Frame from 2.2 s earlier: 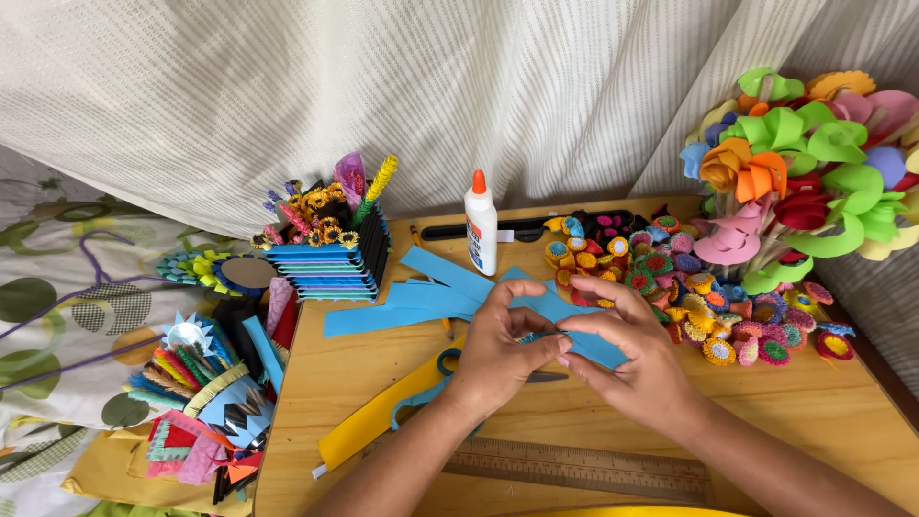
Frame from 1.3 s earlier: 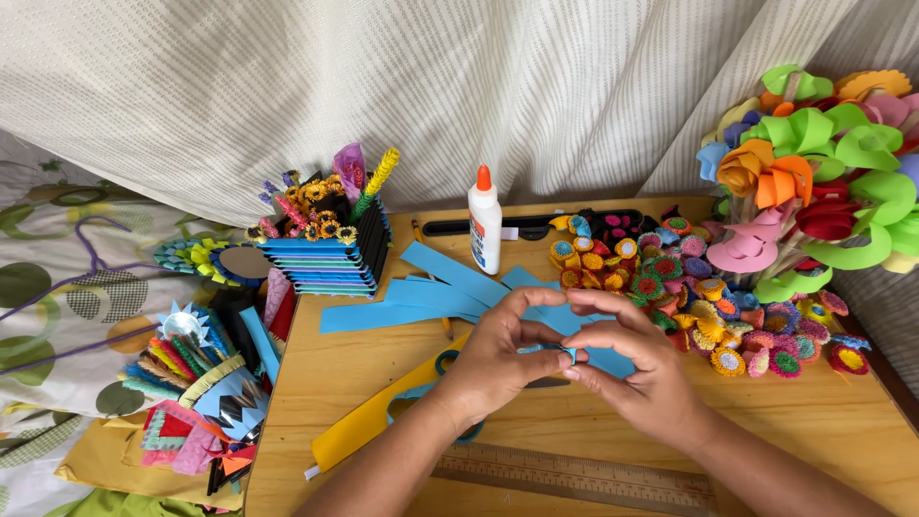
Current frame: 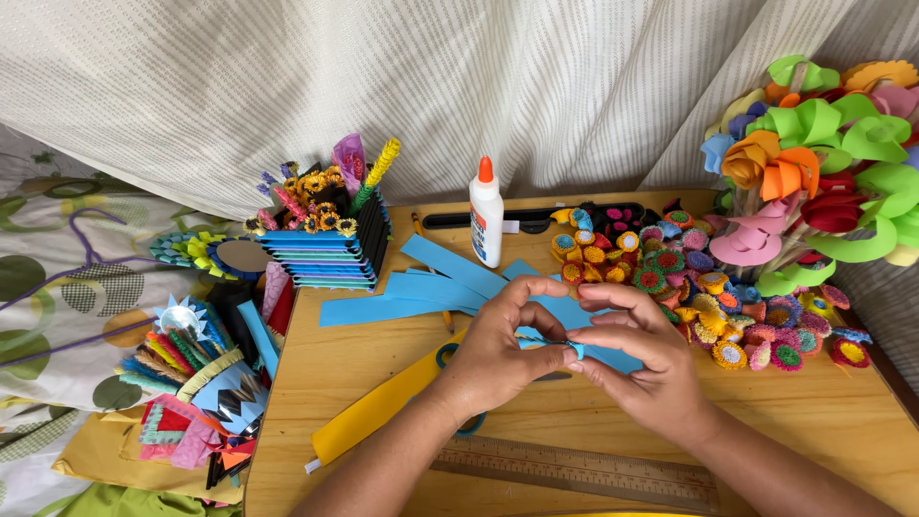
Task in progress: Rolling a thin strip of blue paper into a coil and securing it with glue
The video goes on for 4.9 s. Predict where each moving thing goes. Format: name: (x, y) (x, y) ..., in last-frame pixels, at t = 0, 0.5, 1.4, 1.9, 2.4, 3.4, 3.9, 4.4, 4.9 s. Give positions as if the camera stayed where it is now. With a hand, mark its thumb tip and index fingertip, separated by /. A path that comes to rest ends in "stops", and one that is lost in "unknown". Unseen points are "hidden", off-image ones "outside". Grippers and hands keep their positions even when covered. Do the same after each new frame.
left hand: (576, 357)/(569, 297) (583, 364)/(567, 295) (572, 355)/(572, 302) (581, 363)/(576, 301) (583, 363)/(570, 300) (575, 351)/(578, 301) (584, 364)/(580, 304) (591, 369)/(569, 302) (578, 350)/(567, 292)

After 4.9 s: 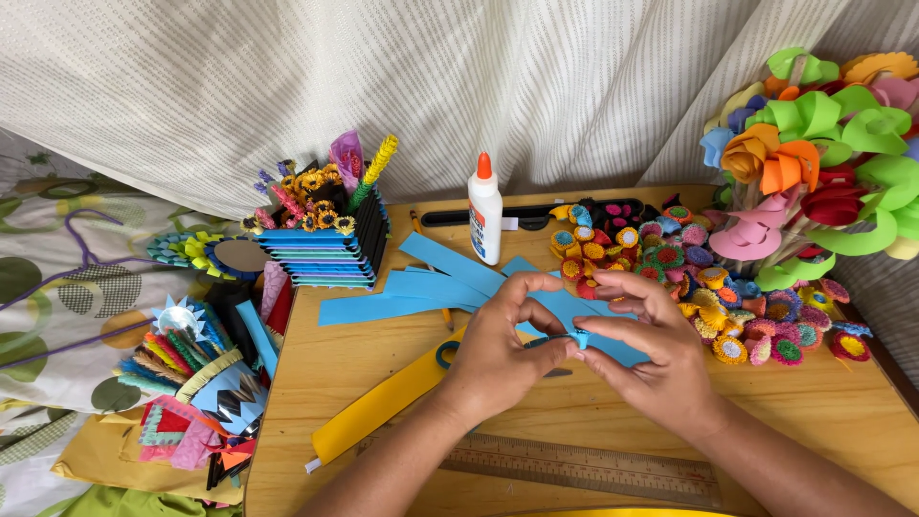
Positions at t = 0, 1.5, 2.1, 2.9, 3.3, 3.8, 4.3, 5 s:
left hand: (576, 345)/(565, 288) (589, 364)/(570, 292) (573, 348)/(572, 295) (583, 359)/(568, 285) (589, 360)/(572, 292) (581, 346)/(576, 331) (581, 348)/(576, 344) (591, 358)/(581, 348)
right hand: (583, 349)/(578, 324) (582, 361)/(574, 333) (583, 350)/(580, 329) (574, 366)/(577, 326) (587, 356)/(582, 333) (590, 345)/(584, 322) (585, 360)/(581, 331) (585, 365)/(583, 336)

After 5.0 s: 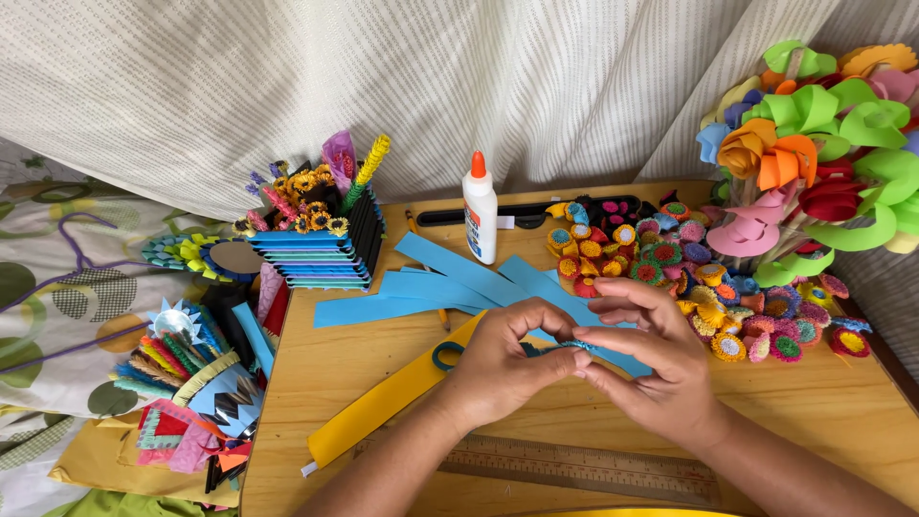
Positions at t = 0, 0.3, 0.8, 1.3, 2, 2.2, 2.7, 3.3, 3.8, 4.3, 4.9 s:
right hand: (581, 364)/(579, 335) (590, 350)/(583, 325) (584, 356)/(583, 330) (579, 362)/(582, 325) (584, 351)/(581, 323) (587, 343)/(583, 321) (584, 341)/(585, 324) (594, 343)/(590, 328) (586, 338)/(592, 326) stops

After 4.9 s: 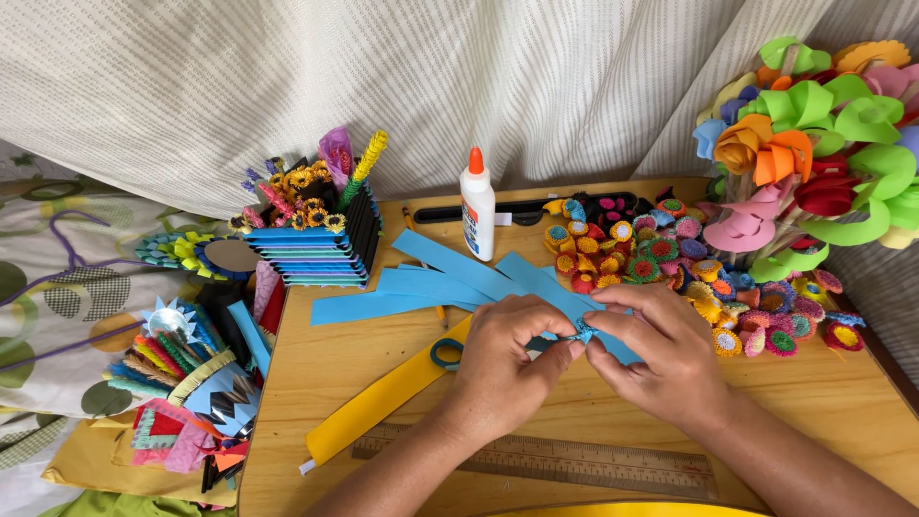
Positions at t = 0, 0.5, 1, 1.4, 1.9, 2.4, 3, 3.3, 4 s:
fringed blue paper strip: (583, 333) (584, 340) (585, 340) (578, 341) (585, 335) (590, 351) (580, 344) (587, 342) (586, 338)
left hand: (581, 344)/(576, 342) (578, 343)/(571, 342) (577, 348)/(562, 297) (588, 350)/(558, 300) (579, 341)/(560, 306) (586, 359)/(589, 302) (595, 363)/(566, 303) (582, 346)/(566, 292) (574, 347)/(573, 304)
right hand: (589, 333)/(590, 321) (585, 355)/(587, 328) (583, 360)/(583, 324) (582, 351)/(579, 330) (583, 345)/(581, 319) (590, 371)/(583, 341) (587, 356)/(581, 332) (590, 347)/(583, 324) (590, 344)/(581, 322)

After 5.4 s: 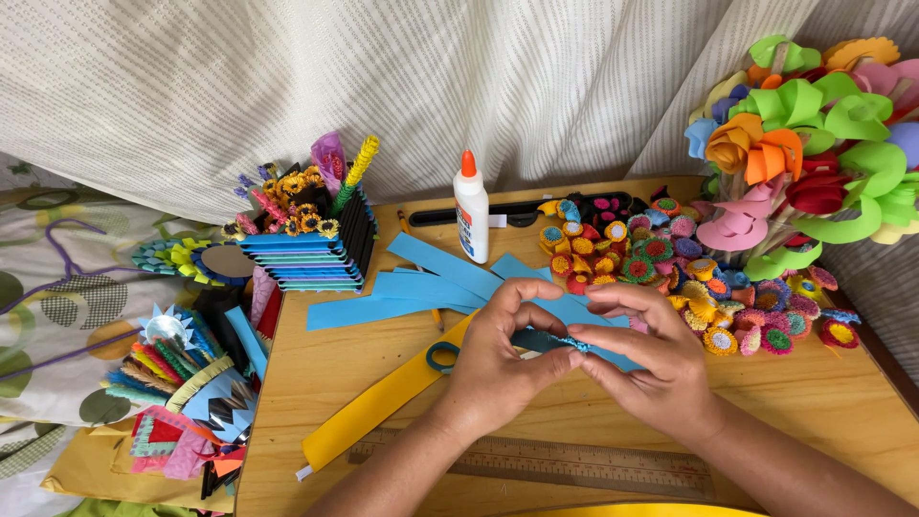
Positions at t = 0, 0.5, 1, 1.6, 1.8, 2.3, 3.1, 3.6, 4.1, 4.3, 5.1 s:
left hand: (581, 355)/(560, 297) (570, 348)/(557, 302) (575, 363)/(563, 300) (583, 356)/(558, 299) (575, 346)/(557, 306) (580, 354)/(564, 308) (585, 357)/(560, 313) (573, 350)/(566, 313) (581, 359)/(572, 312) (581, 357)/(574, 309) (576, 352)/(566, 316)

